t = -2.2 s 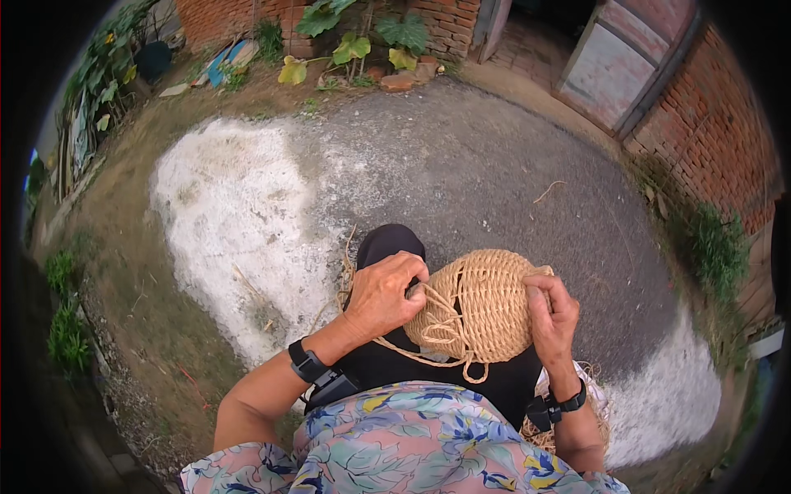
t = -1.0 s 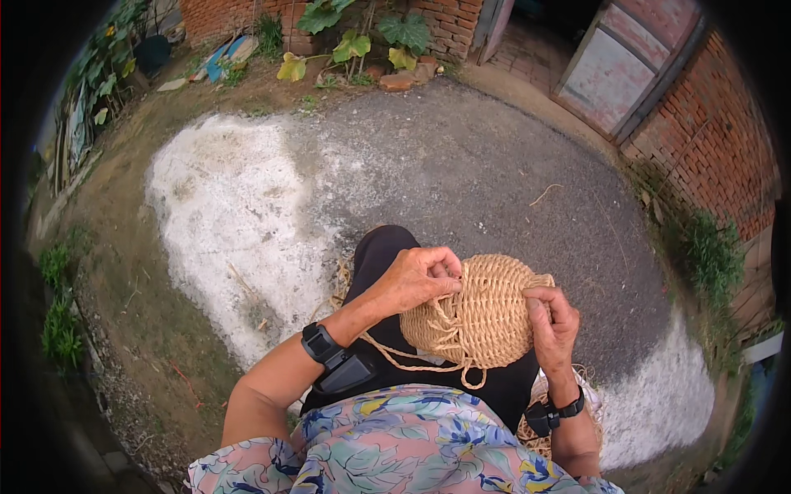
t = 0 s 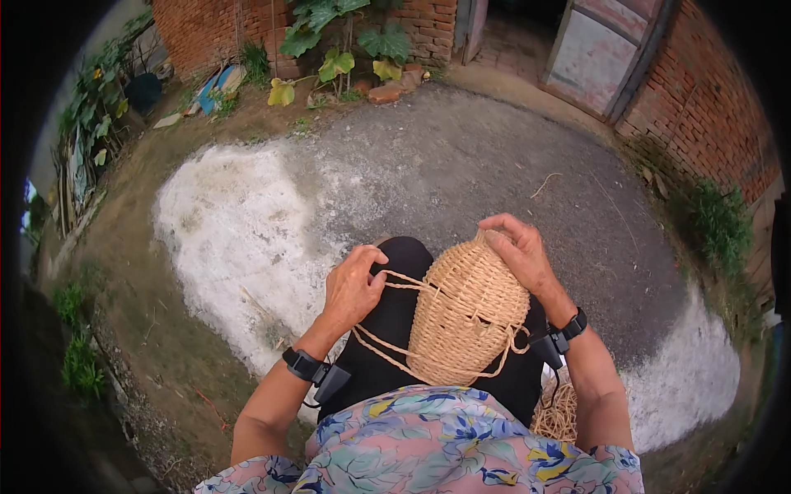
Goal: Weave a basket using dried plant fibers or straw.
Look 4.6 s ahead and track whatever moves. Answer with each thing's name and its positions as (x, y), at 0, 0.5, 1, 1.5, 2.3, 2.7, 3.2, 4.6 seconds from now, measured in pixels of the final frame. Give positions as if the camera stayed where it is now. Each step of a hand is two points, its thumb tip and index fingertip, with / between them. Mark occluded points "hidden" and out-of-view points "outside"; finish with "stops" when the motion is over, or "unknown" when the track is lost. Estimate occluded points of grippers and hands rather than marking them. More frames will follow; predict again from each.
vase-shaped woven straw basket: (466, 309) (463, 310) (466, 312) (461, 312) (463, 310) (463, 315) (470, 315) (452, 317)
long twisted straw cord: (383, 290) (401, 290) (397, 286) (360, 287) (363, 282) (399, 282) (394, 277) (447, 297)
left hand: (381, 274)/(380, 263) (400, 283)/(400, 284) (406, 274)/(412, 264) (330, 254)/(329, 258) (318, 249)/(314, 251) (403, 279)/(411, 274) (387, 265)/(389, 264) (439, 298)/(446, 288)
right hand: (490, 235)/(481, 230) (476, 235)/(468, 228) (474, 234)/(466, 233) (466, 235)/(459, 236) (469, 235)/(461, 234) (470, 238)/(462, 241) (473, 234)/(470, 238) (460, 234)/(451, 236)

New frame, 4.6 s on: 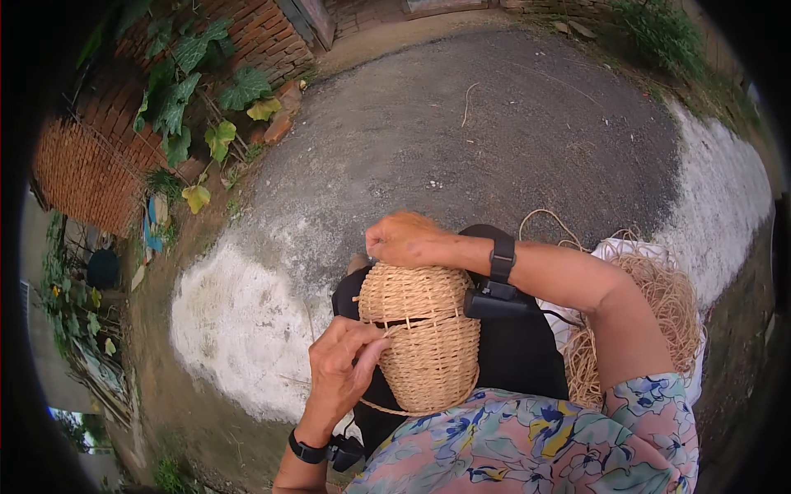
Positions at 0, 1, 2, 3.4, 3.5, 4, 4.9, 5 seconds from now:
vase-shaped woven straw basket: (421, 331) (423, 320) (411, 318) (406, 321) (406, 320) (398, 326) stops
long twisted straw cord: (386, 336) (393, 325) (403, 323) (348, 342) (349, 341) (366, 330) stops
left hand: (380, 340)/(378, 331) (406, 321)/(401, 320) (394, 334)/(390, 329) (331, 348)/(335, 357) (335, 348)/(339, 356) (376, 332)/(370, 333) stops
right hand: (378, 251)/(375, 255) (394, 233)/(387, 229) (443, 315)/(450, 305) (443, 314)/(421, 313) (443, 314)/(422, 314) (422, 311)/(400, 308) (412, 301)/(412, 289) (414, 310)/(416, 297)

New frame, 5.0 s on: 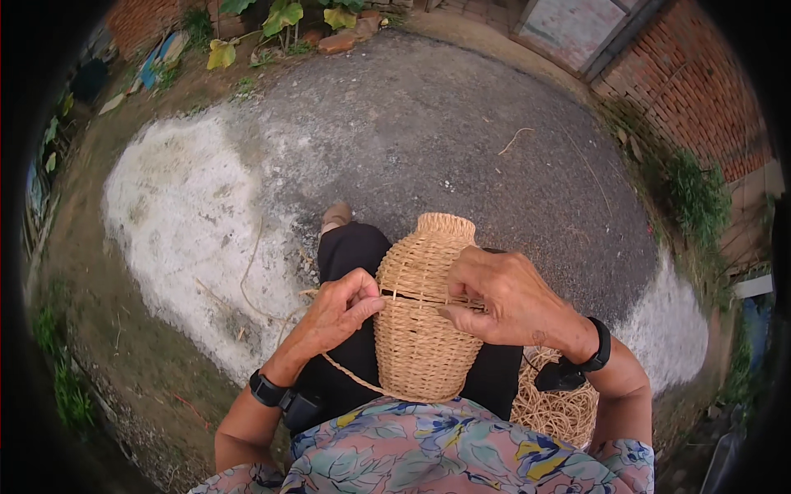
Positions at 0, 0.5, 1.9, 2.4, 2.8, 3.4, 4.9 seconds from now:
vase-shaped woven straw basket: (430, 311) (432, 312) (434, 309) (439, 309) (429, 314) (444, 315) (464, 317)
long twisted straw cord: (387, 296) (389, 297) (384, 298) (384, 297) (372, 301) (342, 293) (340, 280)
left hand: (383, 302)/(370, 301) (385, 301)/(371, 301) (381, 302)/(368, 304) (377, 302)/(365, 305) (373, 302)/(361, 303) (348, 296)/(369, 297) (403, 305)/(405, 298)
right hand: (461, 305)/(469, 294) (460, 305)/(470, 296) (456, 315)/(458, 300) (419, 301)/(426, 288) (418, 217)/(422, 221) (467, 221)/(456, 220) (507, 314)/(520, 288)

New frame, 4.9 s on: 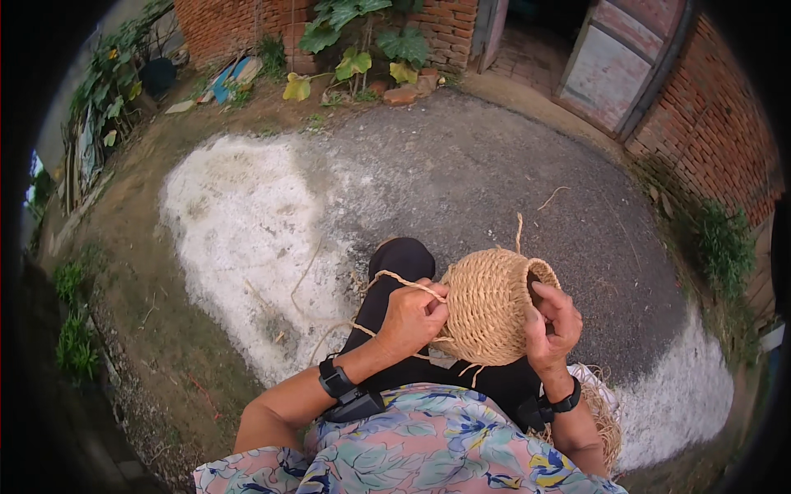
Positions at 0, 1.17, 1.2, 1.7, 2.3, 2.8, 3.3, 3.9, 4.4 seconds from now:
vase-shaped woven straw basket: (492, 306) (483, 311) (482, 311) (481, 311) (487, 325) (494, 322) (493, 320) (509, 196) (480, 310)
long twisted straw cord: (393, 278) (408, 337) (407, 340) (429, 315) (447, 339) (446, 346) (424, 337) (376, 143) (418, 278)
left hand: (442, 305)/(444, 300) (443, 311)/(432, 310) (440, 311)/(429, 311) (429, 295)/(427, 311) (457, 299)/(459, 298) (462, 312)/(457, 306) (444, 301)/(458, 300) (451, 208)/(447, 200) (462, 305)/(449, 307)
right hand: (527, 307)/(537, 283) (538, 284)/(542, 250) (537, 282)/(541, 249) (535, 270)/(537, 250) (545, 286)/(548, 261) (537, 296)/(544, 271) (508, 298)/(511, 281) (640, 195)/(635, 157) (523, 257)/(516, 249)

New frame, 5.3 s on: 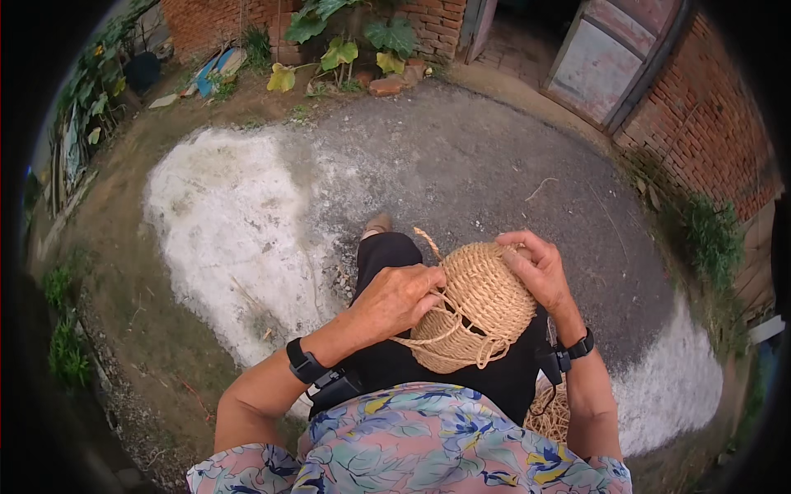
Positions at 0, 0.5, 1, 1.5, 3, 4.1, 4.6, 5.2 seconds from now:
long twisted straw cord: (433, 324) (393, 307) (391, 309) (410, 314) (416, 319) (388, 291) (402, 299) (367, 298)
left hand: (437, 295)/(441, 285) (387, 260)/(394, 249) (394, 270)/(393, 266) (438, 287)/(434, 287) (414, 299)/(422, 289) (352, 246)/(349, 245) (410, 290)/(410, 281) (352, 255)/(351, 244)
right hand: (506, 255)/(500, 242) (510, 262)/(504, 248) (514, 263)/(509, 247) (514, 265)/(509, 246) (503, 259)/(499, 246) (479, 242)/(474, 234) (466, 238)/(460, 234) (469, 237)/(464, 236)

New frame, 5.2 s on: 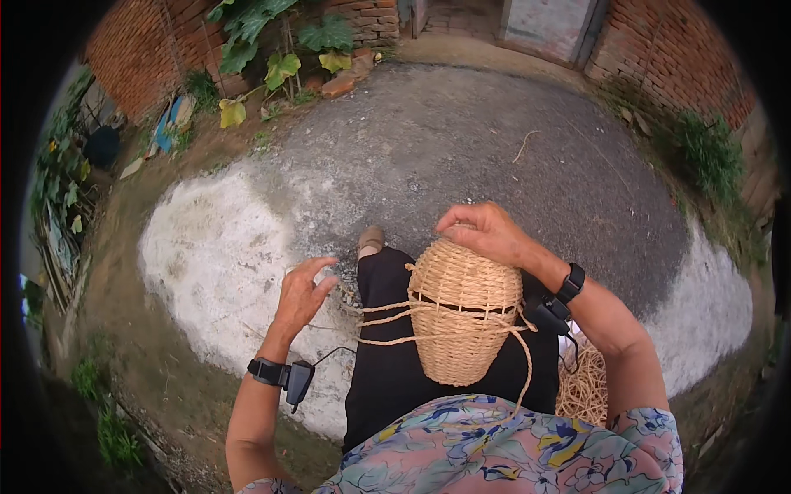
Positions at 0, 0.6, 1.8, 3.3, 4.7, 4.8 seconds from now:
long twisted straw cord: (361, 321) (329, 327) (374, 311) (381, 321) (383, 317) (386, 306)
left hand: (332, 283)/(328, 271) (206, 314)/(199, 313) (379, 302)/(378, 310) (375, 300)/(374, 299) (379, 311)/(376, 312) (392, 312)/(389, 307)
right hand: (445, 233)/(440, 231) (444, 238)/(438, 235) (466, 220)/(459, 232) (451, 228)/(461, 230) (473, 233)/(481, 238) (478, 230)/(484, 238)

